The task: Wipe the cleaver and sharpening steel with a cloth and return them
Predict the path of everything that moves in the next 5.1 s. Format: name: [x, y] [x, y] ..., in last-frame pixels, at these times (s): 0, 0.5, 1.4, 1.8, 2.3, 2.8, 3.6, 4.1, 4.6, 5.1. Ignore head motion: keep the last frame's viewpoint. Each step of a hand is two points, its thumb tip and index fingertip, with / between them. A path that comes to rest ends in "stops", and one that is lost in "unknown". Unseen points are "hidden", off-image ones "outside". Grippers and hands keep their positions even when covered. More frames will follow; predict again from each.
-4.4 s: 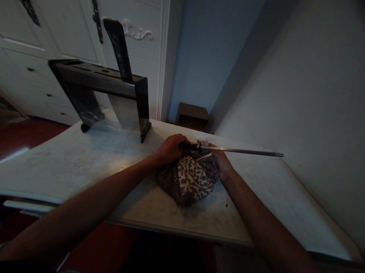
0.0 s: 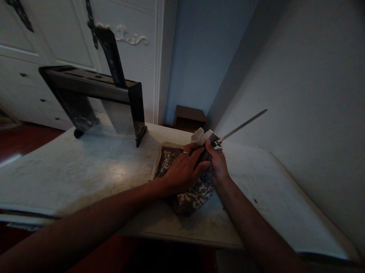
black-handled sharpening steel: [226, 136] [231, 138] [228, 140] [225, 138] [220, 138] [218, 137] [216, 137] [218, 141] [219, 135] [213, 131]
brown patterned cloth: [189, 191] [192, 185] [188, 184] [188, 183] [188, 184] [186, 185] [186, 184] stops
left hand: [207, 163]/[206, 149] [198, 151]/[199, 156] [203, 165]/[194, 155] [199, 162]/[192, 151] [199, 164]/[193, 149] [196, 166]/[191, 149] [195, 167]/[191, 149] [193, 166]/[190, 148] [190, 157]/[191, 144] [190, 151]/[191, 148]
right hand: [207, 140]/[203, 140] [216, 140]/[208, 142] [214, 139]/[199, 141] [207, 142]/[199, 142] [204, 142]/[197, 142] [203, 143]/[195, 143] [201, 144]/[194, 143] [201, 144]/[195, 145] [202, 145]/[198, 142] [203, 145]/[198, 143]

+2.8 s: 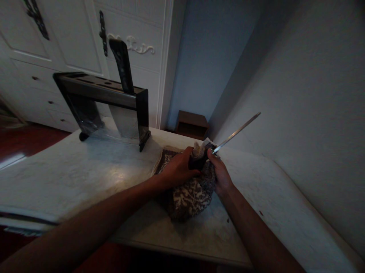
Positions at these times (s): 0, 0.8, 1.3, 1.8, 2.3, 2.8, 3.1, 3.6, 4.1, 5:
black-handled sharpening steel: [222, 145] [220, 144] [222, 148] [223, 142] [217, 139] [219, 153] [216, 153] [199, 144] [187, 125] outside
brown patterned cloth: [189, 193] [189, 191] [187, 191] [188, 190] [186, 191] [187, 188] [187, 186] [185, 179] [187, 176] [189, 179]
left hand: [199, 174]/[195, 156] [199, 174]/[194, 156] [196, 173]/[194, 155] [194, 164]/[194, 150] [193, 157]/[194, 154] [190, 151]/[191, 151] [188, 145]/[189, 144] [172, 131]/[172, 132] [160, 83]/[161, 89] unknown
right hand: [207, 150]/[199, 150] [205, 151]/[198, 150] [205, 152]/[199, 152] [206, 152]/[202, 149] [208, 152]/[201, 149] [208, 150]/[199, 150] [208, 150]/[201, 149] [215, 151]/[212, 148] [225, 150]/[221, 149] [219, 161]/[220, 153]

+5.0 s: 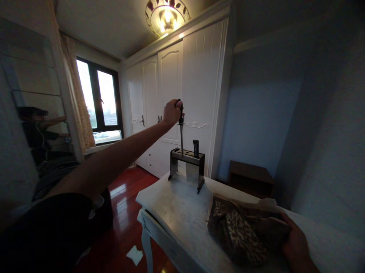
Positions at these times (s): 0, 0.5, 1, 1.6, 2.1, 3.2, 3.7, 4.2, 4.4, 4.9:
black-handled sharpening steel: [181, 130] [185, 129] [187, 134] [189, 140] [188, 146] [188, 149] [188, 148] [188, 147] stops
right hand: [276, 220]/[277, 212] [275, 212]/[274, 211] [273, 209]/[272, 209] [270, 208]/[268, 208] [269, 209]/[267, 208] [269, 207]/[266, 205] [269, 208]/[266, 206] [269, 208]/[268, 206] [269, 208]/[268, 206] [273, 211]/[270, 209]

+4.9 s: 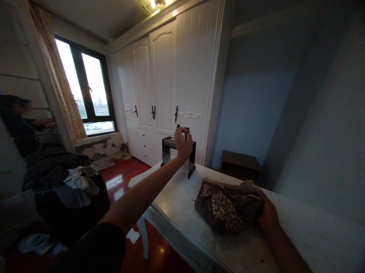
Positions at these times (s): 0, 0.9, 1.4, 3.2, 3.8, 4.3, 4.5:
brown patterned cloth: [225, 205] [230, 205] [232, 199] [336, 266] stops
left hand: [186, 135]/[186, 132] [237, 198]/[242, 192] [231, 177]/[235, 181] [233, 188]/[234, 191] [161, 151]/[160, 149] [162, 146]/[166, 148] [162, 144]/[166, 147]
right hand: [252, 190]/[250, 189] [240, 197]/[240, 187] [238, 212]/[242, 196] unknown

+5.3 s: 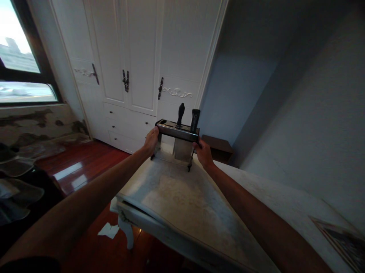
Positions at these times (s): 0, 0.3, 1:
black and steel knife block: [176, 143] [185, 144] [229, 155]
left hand: [158, 125]/[163, 129] [169, 126]/[171, 131] [215, 137]/[213, 141]
right hand: [193, 142]/[192, 139] [204, 145]/[201, 142] [249, 157]/[243, 154]

